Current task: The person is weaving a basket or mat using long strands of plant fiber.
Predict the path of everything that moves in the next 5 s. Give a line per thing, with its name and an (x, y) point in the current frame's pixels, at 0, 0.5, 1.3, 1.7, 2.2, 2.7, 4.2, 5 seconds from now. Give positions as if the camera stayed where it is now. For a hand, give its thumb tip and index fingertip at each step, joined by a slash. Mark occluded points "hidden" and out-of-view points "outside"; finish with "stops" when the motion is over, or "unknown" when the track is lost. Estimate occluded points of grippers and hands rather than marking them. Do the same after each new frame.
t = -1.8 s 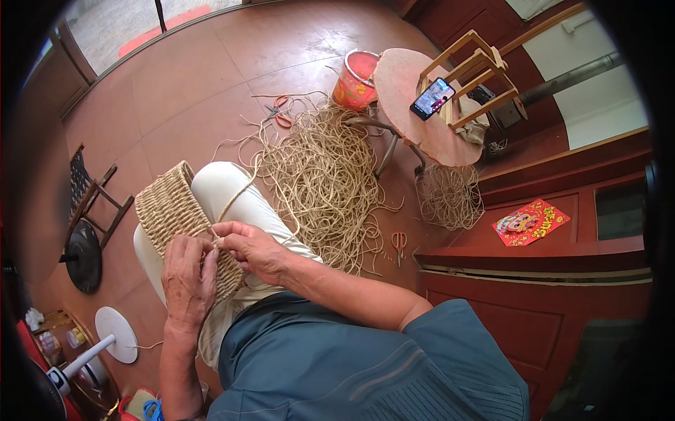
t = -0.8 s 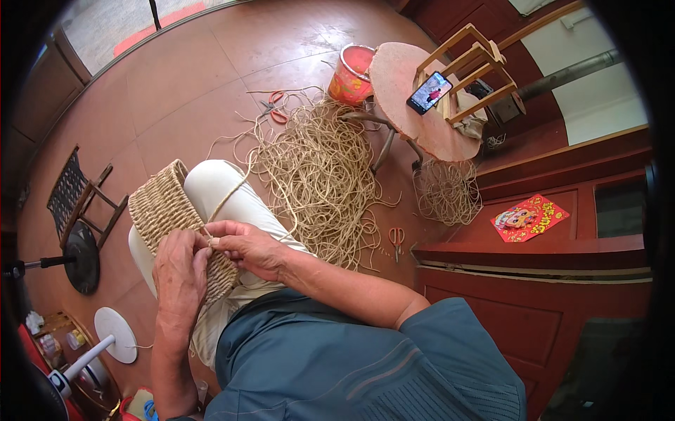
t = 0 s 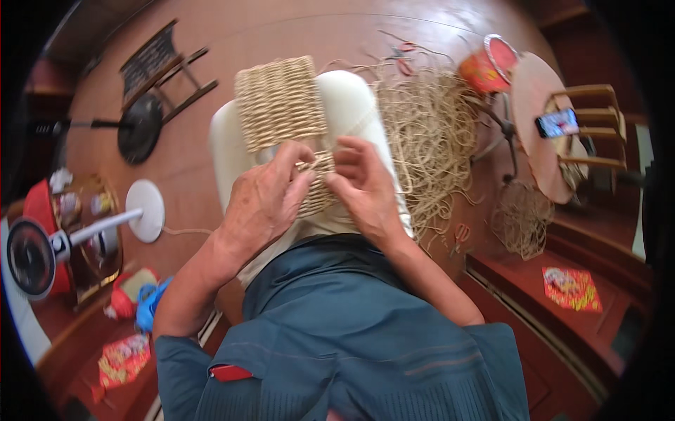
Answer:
woven fiber basket: (287, 128) (282, 140) (283, 137) (284, 135) (289, 133) (278, 127) (276, 123) (264, 131)
long twisted fiber strand: (314, 162) (204, 150) (191, 135) (192, 101) (292, 17) (258, 82) (255, 96) (248, 105)
left hand: (302, 175)/(301, 156) (175, 173)/(156, 147) (153, 151)/(129, 122) (157, 96)/(136, 78) outside (261, 155)/(259, 114) (261, 156)/(250, 104) (259, 162)/(256, 144)
right hand: (326, 176)/(335, 142) (333, 175)/(314, 156) (313, 166)/(303, 154) (315, 169)/(299, 156) (307, 173)/(301, 149) (292, 174)/(293, 152) (286, 171)/(290, 165) (284, 179)/(285, 161)

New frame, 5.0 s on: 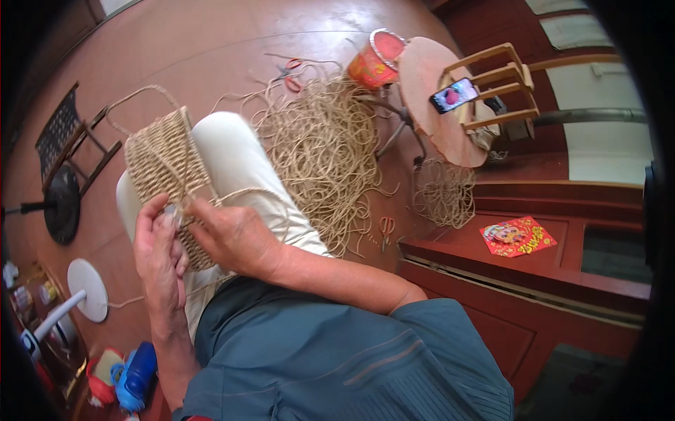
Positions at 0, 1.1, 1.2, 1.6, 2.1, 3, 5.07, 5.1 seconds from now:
woven fiber basket: (172, 179) (191, 181) (190, 181) (187, 180) (188, 176) (187, 176) (174, 180) (169, 180)
long twisted fiber strand: (153, 156) (166, 202) (166, 202) (161, 201) (161, 186) (153, 173) (152, 215) (150, 214)
left hand: (173, 212)/(168, 193) (142, 216)/(147, 201) (141, 213)/(145, 198) (139, 204)/(144, 190) (140, 173)/(147, 161) (179, 223)/(176, 217) (157, 246)/(157, 233) (157, 245)/(158, 233)
right hand: (200, 223)/(197, 205) (218, 217)/(208, 205) (216, 219)/(203, 206) (206, 234)/(180, 218) (206, 239)/(183, 215) (203, 233)/(182, 215) (202, 254)/(179, 233) (201, 252)/(179, 230)

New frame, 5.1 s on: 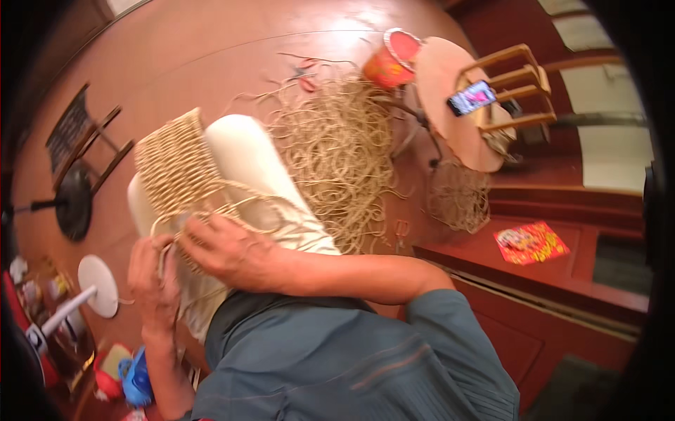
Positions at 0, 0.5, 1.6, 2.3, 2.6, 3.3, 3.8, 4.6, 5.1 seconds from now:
woven fiber basket: (181, 184) (193, 171) (200, 187) (200, 183) (204, 181) (191, 178) stops
long twisted fiber strand: (161, 219) (170, 212) (185, 206) (190, 199) (196, 201) (177, 209) stops
left hand: (169, 249)/(169, 238) (176, 243)/(179, 232) (187, 236)/(185, 227) (184, 230)/(179, 214) (184, 231)/(163, 187) (182, 223)/(160, 179) (183, 213)/(170, 175) (173, 228)/(174, 172) (170, 228)/(174, 174)
right hand: (213, 257)/(191, 235) (209, 248)/(197, 231) (218, 236)/(205, 229) (217, 232)/(206, 226) (220, 233)/(210, 225) (209, 243)/(205, 232) stops

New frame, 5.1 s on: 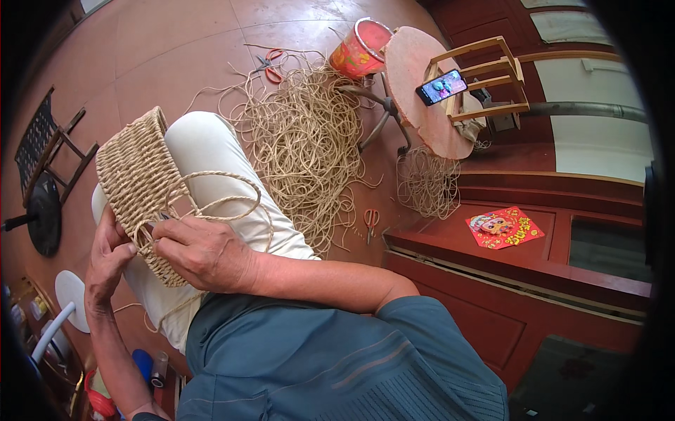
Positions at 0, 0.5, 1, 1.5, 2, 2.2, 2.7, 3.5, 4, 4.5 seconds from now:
woven fiber basket: (146, 191) (149, 190) (169, 188) (171, 185) (175, 186) (174, 186) (169, 188) (167, 186) (168, 185) (172, 184)
long twisted fiber strand: (140, 226) (144, 225) (157, 218) (155, 217) (160, 217) (160, 215) (160, 224) (160, 222) (161, 222) (166, 220)
left hand: (132, 246)/(130, 188) (130, 246)/(132, 183) (140, 238)/(128, 185) (155, 237)/(154, 211) (158, 237)/(168, 220) (155, 235)/(166, 218) (159, 243)/(172, 222) (153, 232)/(168, 239) (155, 237)/(169, 237) (156, 243)/(168, 243)
right hand: (172, 258)/(163, 248) (174, 255)/(167, 246) (182, 242)/(171, 240) stops

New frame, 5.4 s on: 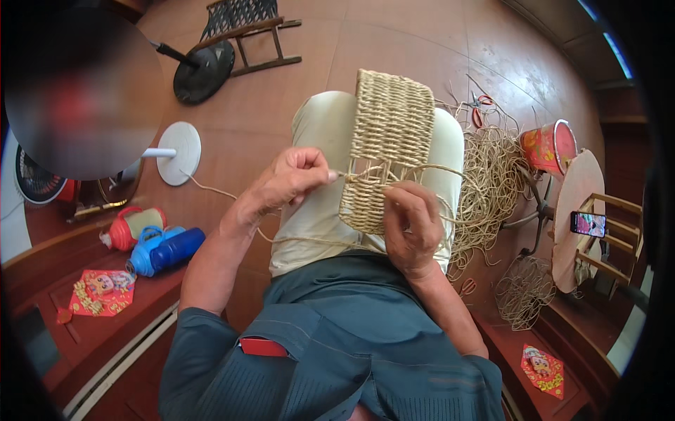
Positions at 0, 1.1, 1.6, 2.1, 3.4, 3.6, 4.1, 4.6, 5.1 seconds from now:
long twisted fiber strand: (346, 176) (314, 161) (337, 167) (335, 165) (280, 162) (330, 167) (289, 155) (338, 173) (284, 157)
left hand: (334, 181)/(323, 185) (279, 152)/(281, 153) (319, 162)/(312, 156) (316, 155)/(318, 146) (203, 151)/(203, 139) (307, 165)/(317, 142) (224, 147)/(231, 139) (319, 176)/(329, 161) (210, 150)/(215, 144)
right hand: (386, 204)/(384, 192) (421, 199)/(434, 176) (418, 199)/(430, 174) (423, 187)/(422, 177) (427, 196)/(426, 182) stops

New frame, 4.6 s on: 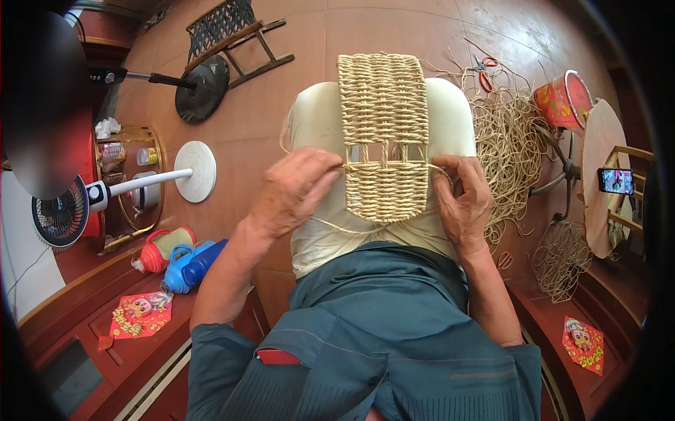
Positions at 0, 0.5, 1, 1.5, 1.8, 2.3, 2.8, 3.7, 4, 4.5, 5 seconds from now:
long twisted fiber strand: (345, 166) (289, 158) (304, 163) (334, 162) (277, 164) (345, 165) (340, 164) (373, 155) (387, 151) (383, 102) (327, 102)
left hand: (326, 172)/(333, 156) (220, 163)/(223, 157) (182, 158)/(180, 143) (307, 171)/(321, 157) (196, 172)/(200, 162) (336, 172)/(336, 157) (335, 173)/(333, 166) (344, 154)/(341, 142) (355, 183)/(358, 174) (362, 155)/(351, 157) (357, 155)/(352, 150)
right hand: (443, 174)/(441, 162) (441, 174)/(440, 162) (435, 174)/(437, 161) (434, 175)/(438, 161) (436, 177)/(439, 161) (389, 171)/(391, 159) (357, 157)/(362, 155) (379, 152)/(384, 148) (418, 151)/(416, 143) (402, 129)/(400, 118) (389, 152)/(386, 123)

